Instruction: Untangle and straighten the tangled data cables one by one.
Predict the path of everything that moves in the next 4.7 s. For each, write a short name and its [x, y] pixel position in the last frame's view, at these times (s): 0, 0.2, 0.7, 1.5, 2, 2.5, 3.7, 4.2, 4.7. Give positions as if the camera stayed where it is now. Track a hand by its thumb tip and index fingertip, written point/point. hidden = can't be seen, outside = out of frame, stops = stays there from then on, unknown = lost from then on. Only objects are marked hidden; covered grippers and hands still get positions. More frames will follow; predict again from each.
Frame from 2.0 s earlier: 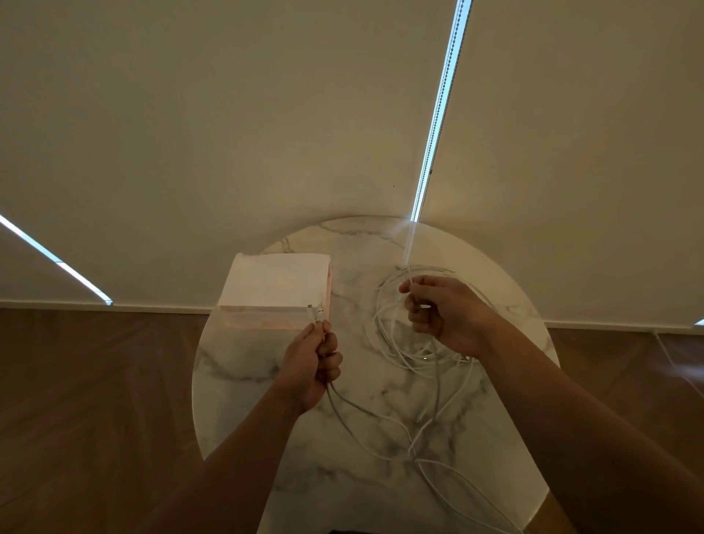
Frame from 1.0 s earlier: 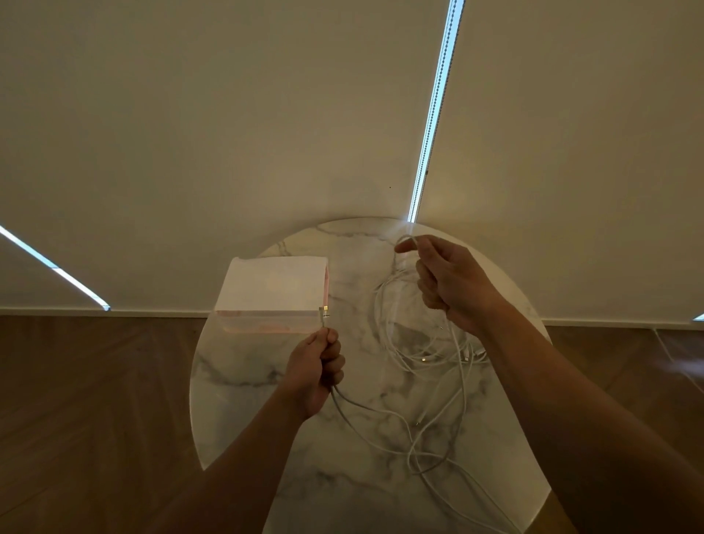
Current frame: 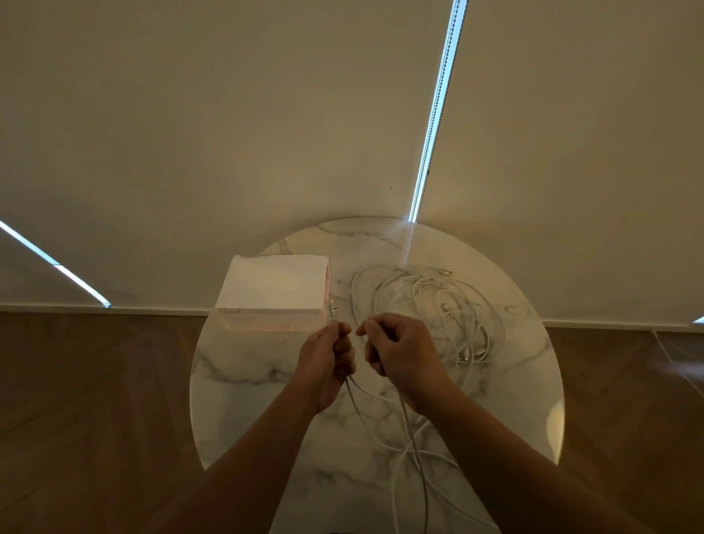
bunch of white data cables: [374, 418] [372, 419] [371, 416] [373, 409] [347, 396] [323, 424] [333, 402] [328, 397] [324, 388]
tangled pile of white cables: [431, 314] [431, 314] [431, 314] [431, 314] [431, 314] [431, 314] [431, 314] [428, 347] [430, 351]
left hand: [335, 323]/[351, 333] [316, 314]/[348, 332] [328, 312]/[349, 331] [323, 316]/[332, 335] [266, 308]/[275, 322] [197, 318]/[206, 334] [301, 313]/[300, 330] [235, 298]/[238, 318] [222, 293]/[224, 314]
right hand: [370, 322]/[357, 335] [359, 342]/[352, 360] [350, 352]/[343, 372] [344, 367]/[352, 391] [374, 405]/[382, 430] [443, 430]/[463, 456] [390, 358]/[405, 382] [462, 341]/[462, 357] [454, 319]/[464, 334]

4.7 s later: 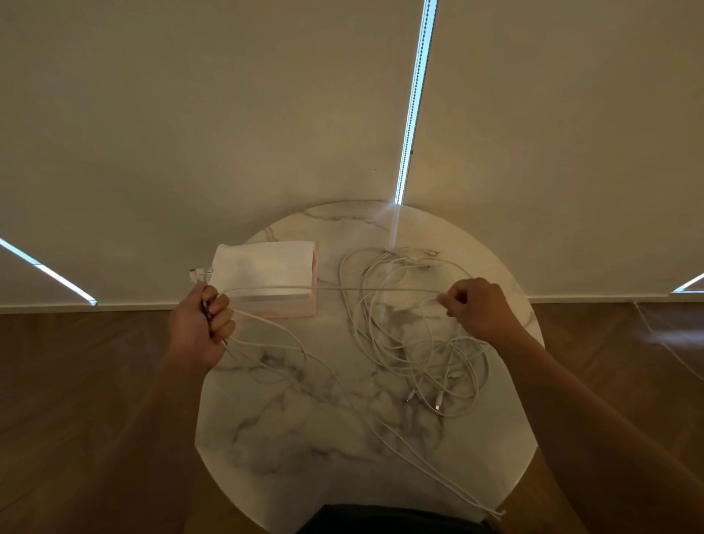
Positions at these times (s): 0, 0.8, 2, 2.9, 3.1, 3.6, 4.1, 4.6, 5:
bunch of white data cables: [313, 369] [315, 402] [330, 410] [321, 415] [327, 409] [346, 401] [352, 397] [340, 395] [341, 395]
left hand: [206, 281]/[209, 301] [226, 304]/[228, 319] [239, 284]/[241, 303] [195, 300]/[195, 312] [199, 301]/[200, 312] [231, 291]/[234, 303] [230, 296]/[232, 304] [255, 292]/[264, 305] [227, 314]/[232, 322]
right hand: [439, 296]/[449, 311] [442, 406]/[459, 420] [357, 389]/[353, 380] [391, 372]/[406, 387] [435, 442]/[448, 447] [393, 468]/[412, 435] [466, 508]/[486, 489] [322, 428]/[330, 399] [377, 418]/[387, 435]

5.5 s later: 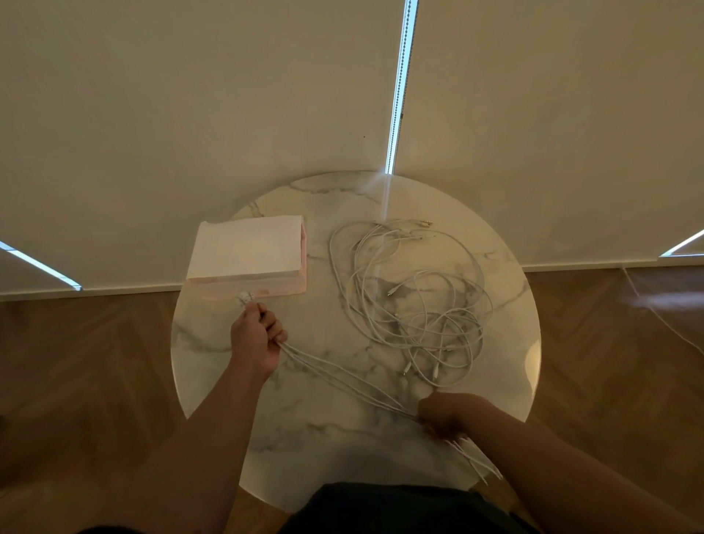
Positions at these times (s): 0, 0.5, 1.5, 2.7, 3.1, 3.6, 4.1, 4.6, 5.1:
bunch of white data cables: [357, 388] [364, 401] [357, 405] [361, 387] [354, 388] [356, 387] [362, 375] [349, 390] [317, 408]
left hand: [259, 304]/[265, 312] [265, 304]/[279, 310] [338, 300]/[334, 320] [293, 279]/[308, 293] [301, 270]/[327, 290] [312, 274]/[331, 295] [295, 273]/[306, 289] [248, 294]/[256, 304] [283, 309]/[289, 334]
right hand: [427, 425]/[430, 426] [416, 301]/[428, 299] [348, 341]/[336, 332] [416, 241]/[410, 250] [342, 320]/[342, 329] [338, 314]/[336, 325] [337, 339]/[350, 357] [388, 365]/[405, 379] [388, 337]/[392, 345]

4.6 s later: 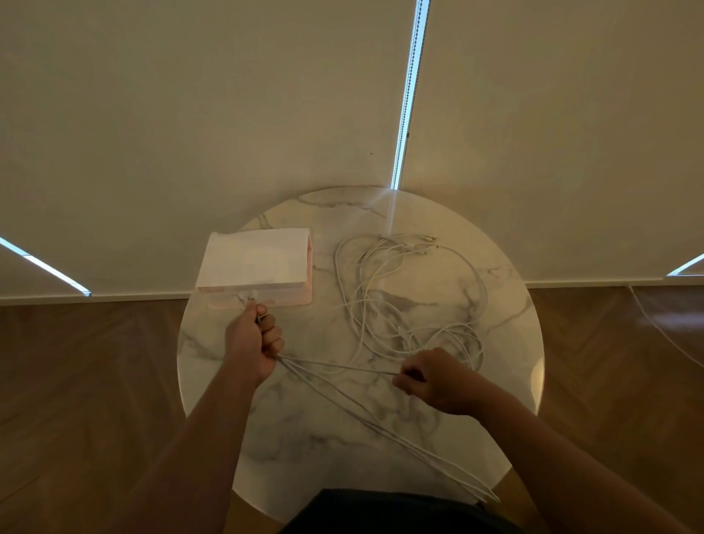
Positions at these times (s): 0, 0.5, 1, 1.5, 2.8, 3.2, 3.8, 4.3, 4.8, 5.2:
bunch of white data cables: [352, 402] [320, 418] [330, 409] [330, 406] [331, 409] [331, 410] [334, 408] [333, 410] [338, 412] [336, 418]
left hand: [255, 304]/[263, 314] [289, 319]/[294, 345] [337, 315]/[335, 341] [319, 304]/[312, 330] [309, 318]/[307, 344] [311, 319]/[310, 344] [315, 316]/[313, 342] [317, 314]/[314, 341] [339, 317]/[339, 341] [338, 314]/[346, 343]
right hand: [391, 377]/[408, 392] [391, 350]/[395, 358] [362, 334]/[367, 338] [395, 315]/[399, 321] [429, 228]/[414, 229] [431, 219]/[415, 221] [437, 220]/[420, 227] [495, 269]/[486, 262] [495, 352]/[509, 364] [371, 352]/[366, 353]

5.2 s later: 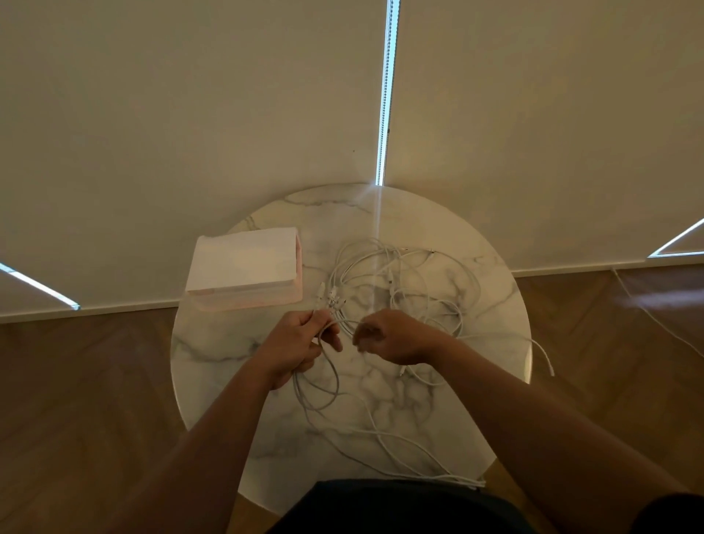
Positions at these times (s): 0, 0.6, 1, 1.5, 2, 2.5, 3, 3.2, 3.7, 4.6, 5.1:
bunch of white data cables: [330, 407] [346, 390] [338, 387] [334, 382] [339, 392] [339, 405] [376, 400] [374, 385] [357, 371] [379, 362] [363, 352]
left hand: [326, 307]/[336, 334] [249, 295]/[256, 304] [270, 277]/[282, 289] [211, 299]/[220, 309] [234, 279]/[245, 299] [314, 316]/[323, 340] [379, 368]/[376, 390] [361, 354]/[358, 371] [290, 323]/[292, 341] [304, 315]/[308, 329] [332, 321]/[331, 341]
right hand: [362, 342]/[356, 343] [464, 425]/[477, 402] [301, 387]/[320, 380] [371, 397]/[396, 411] [389, 414]/[397, 441] [398, 414]/[413, 430] [383, 390]/[397, 415] [387, 394]/[408, 416] [433, 432]/[456, 453] [478, 437]/[493, 440] [393, 381]/[410, 389]

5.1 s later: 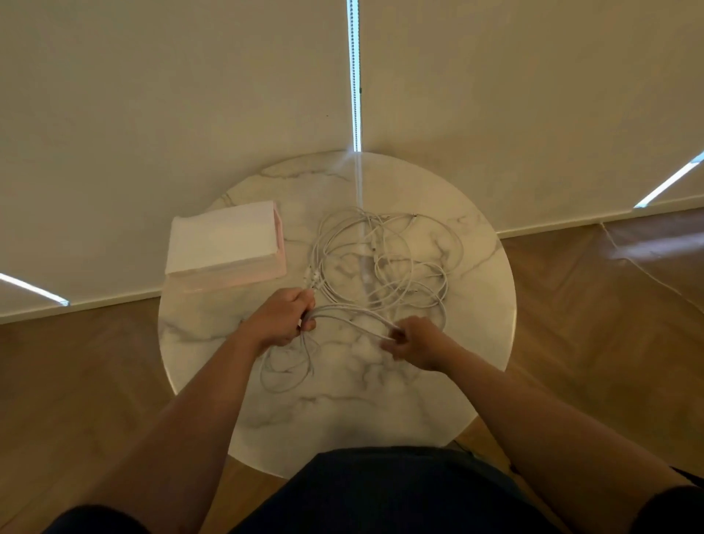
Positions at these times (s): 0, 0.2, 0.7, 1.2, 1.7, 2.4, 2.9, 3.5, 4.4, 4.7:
bunch of white data cables: [347, 317] [347, 346] [321, 363] [326, 335] [339, 345] [359, 364] [336, 355] [333, 365] [340, 377] [344, 377]
tangled pile of white cables: [381, 268] [381, 268] [381, 268] [381, 268] [381, 268] [381, 268] [381, 268] [381, 268] [381, 268] [372, 251]
left hand: [311, 289]/[312, 309] [292, 289]/[297, 313] [273, 254]/[282, 271] [220, 250]/[227, 257] [236, 275]/[241, 278] [263, 317]/[263, 318] [244, 316]/[251, 319] [227, 348]/[219, 344] [216, 347]/[220, 346] [226, 331]/[228, 330]
right hand: [379, 343]/[396, 349] [413, 369]/[434, 386] [310, 386]/[313, 306] [373, 368]/[399, 371] [422, 385]/[448, 399] [468, 386]/[463, 357] [338, 370]/[354, 374] [392, 376]/[405, 379] [399, 342]/[396, 338] [370, 269]/[372, 268]

